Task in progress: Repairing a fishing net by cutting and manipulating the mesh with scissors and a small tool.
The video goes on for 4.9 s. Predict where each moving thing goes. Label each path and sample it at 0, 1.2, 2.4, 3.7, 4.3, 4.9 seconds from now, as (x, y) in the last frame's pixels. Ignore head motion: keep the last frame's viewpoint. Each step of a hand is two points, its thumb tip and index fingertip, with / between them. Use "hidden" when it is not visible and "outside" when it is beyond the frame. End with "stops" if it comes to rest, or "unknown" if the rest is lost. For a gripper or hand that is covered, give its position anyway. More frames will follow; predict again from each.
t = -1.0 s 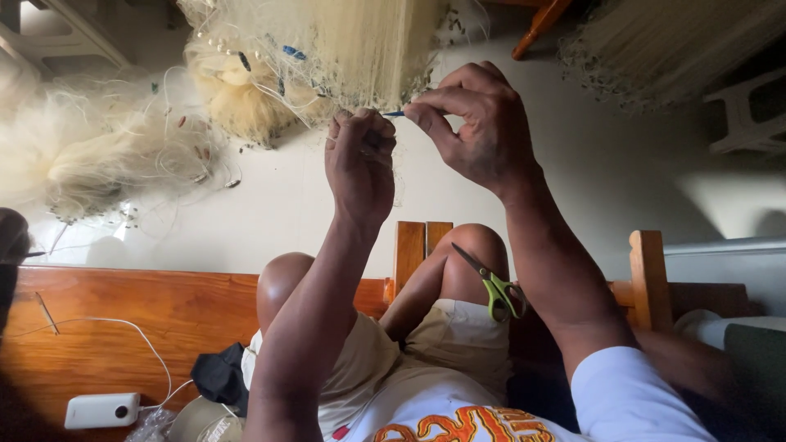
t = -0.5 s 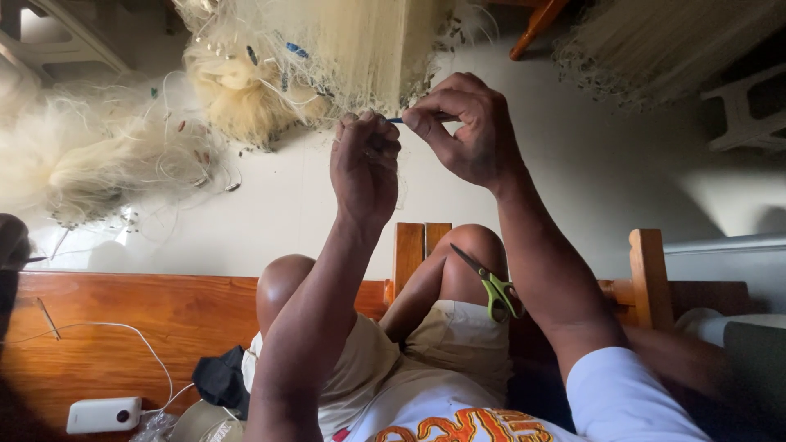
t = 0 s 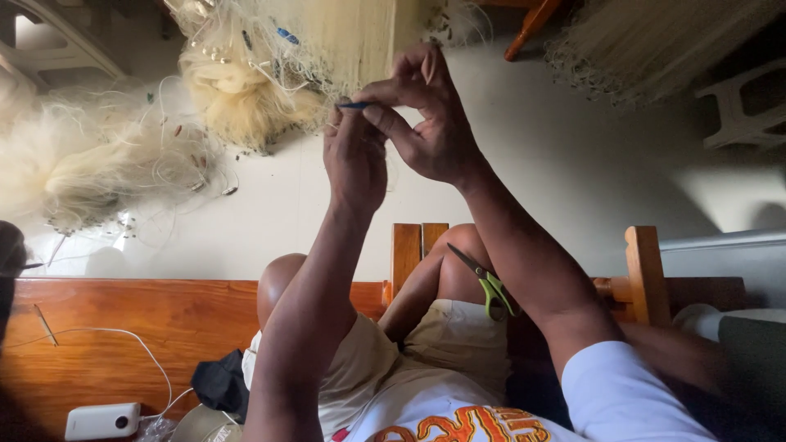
blue netting needle: (359, 106) (444, 197) (412, 125) (438, 162) (430, 219) (459, 132)
left hand: (356, 99)/(355, 120) (384, 109)/(367, 126) (375, 121)/(366, 152) (365, 110)/(361, 125) (379, 117)/(366, 131) (341, 115)/(358, 117)
right hand: (369, 107)/(356, 96) (414, 191)/(400, 186) (417, 119)/(418, 116) (421, 167)/(411, 166) (403, 217)/(386, 218) (456, 133)/(436, 128)

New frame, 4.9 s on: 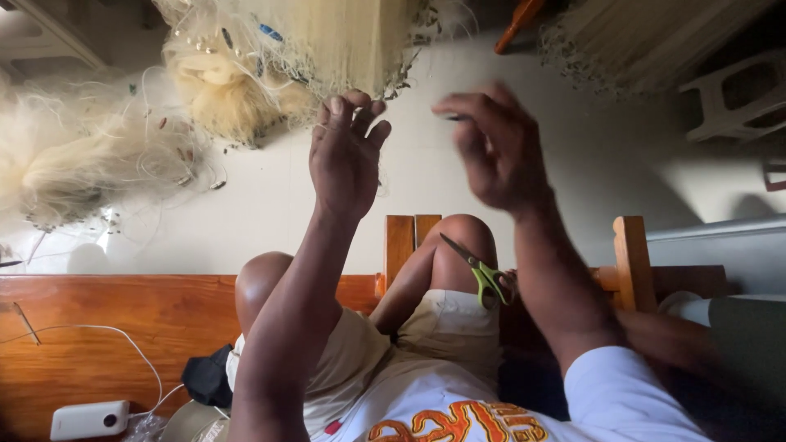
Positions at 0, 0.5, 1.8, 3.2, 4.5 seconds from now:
blue netting needle: (456, 117) (408, 94) hidden (460, 115) (440, 140)
left hand: (335, 101)/(352, 103) (354, 106)/(365, 118) (377, 107)/(393, 120) (392, 122)/(363, 138) (379, 112)/(384, 132)
right hand: (454, 118)/(433, 113) (409, 79)/(422, 78) (467, 156)/(444, 156) (444, 110)/(454, 88) (417, 174)/(408, 141)

